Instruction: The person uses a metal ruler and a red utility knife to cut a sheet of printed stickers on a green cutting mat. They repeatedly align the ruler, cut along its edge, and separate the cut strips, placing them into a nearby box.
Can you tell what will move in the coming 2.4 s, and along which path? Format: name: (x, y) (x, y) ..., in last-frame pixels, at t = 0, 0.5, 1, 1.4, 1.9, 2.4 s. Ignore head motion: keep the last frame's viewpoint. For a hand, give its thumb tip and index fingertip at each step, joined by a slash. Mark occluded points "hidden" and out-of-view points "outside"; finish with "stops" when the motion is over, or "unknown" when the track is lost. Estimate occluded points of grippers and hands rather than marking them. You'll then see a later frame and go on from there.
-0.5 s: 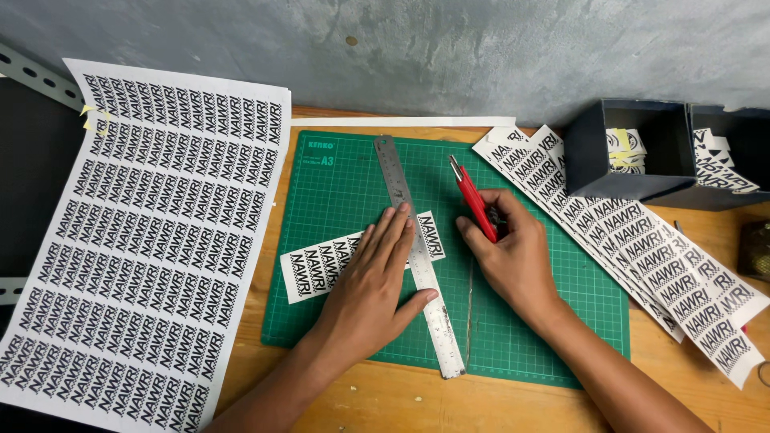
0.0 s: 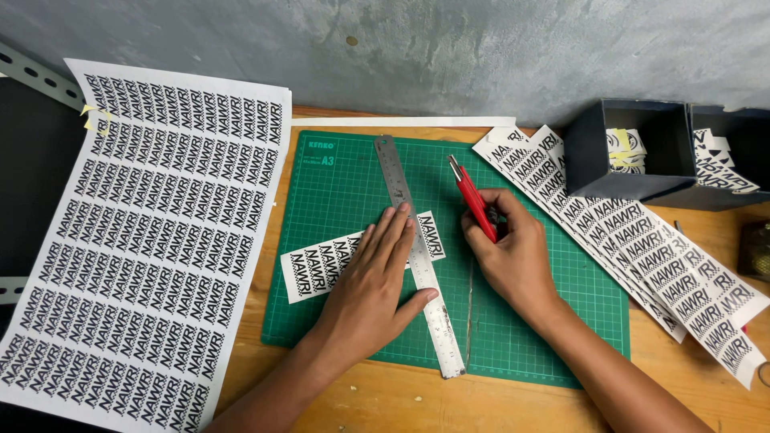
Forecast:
left hand: (436, 290)/(416, 220) (437, 290)/(416, 220) (436, 290)/(416, 220) (437, 290)/(415, 220) (437, 293)/(418, 233) (438, 293)/(421, 240)

